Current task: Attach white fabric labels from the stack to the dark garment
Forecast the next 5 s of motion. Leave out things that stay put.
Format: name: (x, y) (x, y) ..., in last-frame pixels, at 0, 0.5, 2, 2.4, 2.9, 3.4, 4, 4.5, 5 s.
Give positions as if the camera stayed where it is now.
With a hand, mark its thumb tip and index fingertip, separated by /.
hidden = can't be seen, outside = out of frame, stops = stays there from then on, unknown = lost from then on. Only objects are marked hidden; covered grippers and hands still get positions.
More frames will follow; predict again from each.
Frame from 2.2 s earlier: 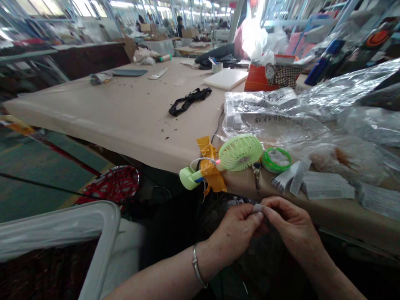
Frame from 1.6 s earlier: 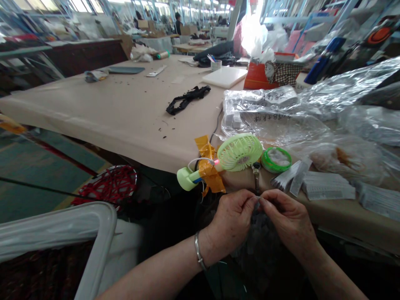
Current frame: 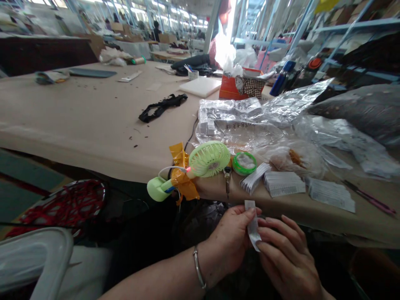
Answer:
white fabric label: (252, 225) (252, 239) (248, 239) (247, 242) (244, 249) (242, 249) (245, 252) (247, 266) (240, 255)
white fabric label: hidden hidden hidden (327, 211) (247, 241) hidden hidden hidden hidden
left hand: (258, 207)/(258, 213) (261, 219)/(262, 221) (252, 219)/(259, 224) (252, 222)/(258, 227) (261, 220)/(257, 226) (254, 218)/(253, 227) (259, 230)/(262, 243) (265, 252)/(264, 263) (257, 242)/(255, 251)
right hand: (267, 246)/(258, 247) (285, 207)/(280, 200) (313, 215)/(329, 196) (336, 222)/(330, 215) (255, 242)/(245, 241) (251, 248)/(241, 248) (256, 227)/(258, 231) (263, 260)/(244, 239) (249, 236)/(241, 217)

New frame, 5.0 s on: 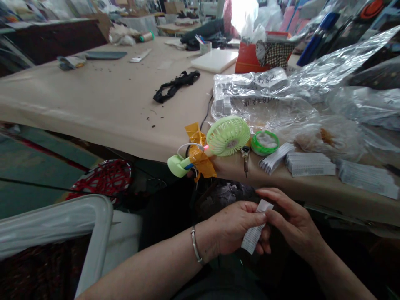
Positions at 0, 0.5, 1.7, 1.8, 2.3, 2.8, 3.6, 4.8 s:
white fabric label: (256, 227) (250, 221) (245, 183) (245, 184) (245, 185) hidden hidden hidden
white fabric label: hidden hidden hidden hidden hidden hidden (276, 183) (275, 210)
left hand: (276, 216)/(273, 224) (269, 208)/(266, 219) (241, 180)/(245, 189) (241, 180)/(245, 188) (241, 182)/(245, 191) (231, 193)/(238, 193) (267, 190)/(270, 200) (287, 194)/(286, 198)
right hand: (265, 211)/(258, 194) (264, 205)/(260, 194) (249, 182)/(249, 186) (249, 181)/(249, 186) (251, 188)/(249, 188) (271, 151)/(269, 143) (284, 195)/(276, 194) (284, 221)/(274, 219)

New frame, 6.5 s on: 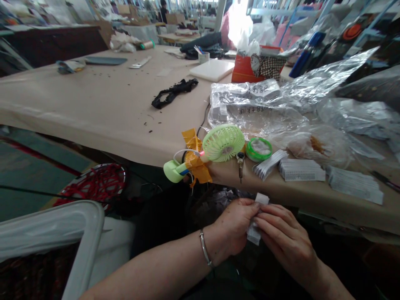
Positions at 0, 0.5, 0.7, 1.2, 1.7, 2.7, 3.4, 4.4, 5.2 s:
white fabric label: (256, 223) (263, 237) (263, 240) (255, 227) (251, 226) (241, 192) (240, 189) hidden hidden
white fabric label: hidden hidden hidden hidden hidden hidden hidden (264, 205) (266, 217)
left hand: (269, 205)/(265, 210) (274, 219)/(279, 236) (278, 223)/(278, 236) (267, 212)/(268, 225) (262, 209)/(264, 222) (237, 188)/(242, 196) (236, 185)/(241, 195) (270, 190)/(274, 200) (278, 200)/(282, 206)
right hand: (264, 231)/(254, 226) (277, 234)/(259, 212) (276, 232)/(264, 220) (268, 218)/(265, 200) (265, 214)/(262, 198) (243, 189)/(245, 194) (244, 186)/(244, 191) (273, 219)/(264, 218) (290, 215)/(282, 211)

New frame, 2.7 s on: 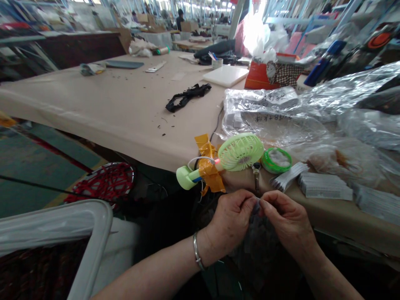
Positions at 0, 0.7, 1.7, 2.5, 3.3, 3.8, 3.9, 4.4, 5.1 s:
white fabric label: hidden hidden (284, 223) (286, 236) (278, 240) (282, 244) (276, 257) (272, 242) (278, 266)
white fabric label: hidden hidden hidden hidden hidden (318, 238) (285, 240) hidden hidden
left hand: (254, 200)/(259, 210) (253, 197)/(258, 208) (293, 208)/(296, 218) (300, 218)/(305, 226) (285, 221)/(291, 229) (298, 225)/(300, 236) (301, 227)/(297, 235) (284, 216)/(284, 228) (304, 258)/(298, 268)
right hand: (260, 202)/(262, 208) (261, 199)/(261, 204) (295, 240)/(285, 238) (314, 237)/(306, 232) (361, 228)/(374, 210) (329, 251)/(326, 249) (296, 256)/(288, 257) (278, 251)/(268, 250) (295, 265)/(278, 240)

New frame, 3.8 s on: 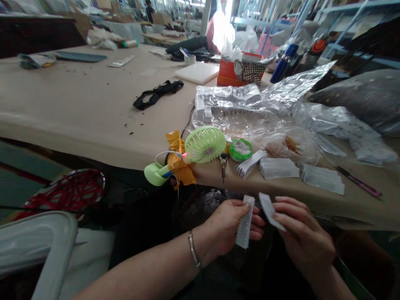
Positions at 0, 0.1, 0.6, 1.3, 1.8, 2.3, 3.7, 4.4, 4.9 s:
white fabric label: (244, 223) (238, 233) (236, 222) (239, 240) (232, 232) (228, 229) (223, 190) (222, 192) hidden
white fabric label: (270, 212) (246, 218) hidden hidden hidden hidden hidden hidden hidden
left hand: (256, 204)/(259, 213) (257, 205)/(255, 212) (244, 198)/(246, 208) (256, 229)/(254, 238) (247, 218)/(245, 228) (243, 213)/(242, 224) (221, 187)/(224, 197) (217, 192)/(222, 201) (221, 201)/(226, 206)
right hand: (278, 220)/(274, 219) (254, 229)/(246, 231) (242, 229)/(234, 230) (252, 236)/(241, 220) (243, 220)/(240, 202) (241, 219)/(237, 202) (226, 188)/(226, 193) (237, 196)/(235, 193) (250, 184)/(247, 181)

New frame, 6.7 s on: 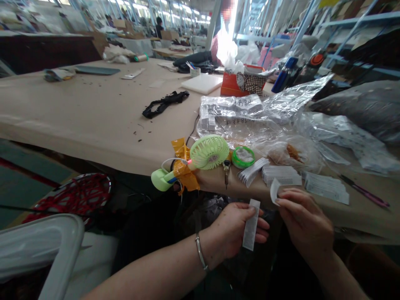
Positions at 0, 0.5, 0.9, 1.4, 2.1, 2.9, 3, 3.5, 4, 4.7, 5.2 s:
white fabric label: (251, 225) (250, 235) (258, 257) (250, 245) (244, 236) (237, 235) (236, 236) (234, 236) (239, 251) (229, 237) (224, 233)
white fabric label: (275, 192) (251, 230) hidden hidden hidden hidden hidden hidden hidden hidden hidden
white fabric label: hidden hidden hidden hidden (309, 192) (241, 233) (239, 234) hidden hidden hidden hidden
left hand: (257, 208)/(265, 214) (254, 210)/(258, 219) (272, 239)/(273, 243) (256, 225)/(261, 231) (249, 219)/(254, 224) (245, 220)/(244, 221) (244, 219)/(242, 220) (243, 217)/(246, 222) (256, 242)/(254, 253) (243, 223)/(241, 235) (238, 220)/(237, 229)
right hand: (279, 207)/(274, 204) (261, 250)/(247, 249) (270, 282)/(255, 280) (311, 206)/(324, 189) (313, 201)/(309, 194) (245, 239)/(232, 239) (244, 241)/(233, 241) (246, 248)/(241, 238) (255, 251)/(240, 232) (244, 229)/(238, 209) (236, 220)/(234, 202)

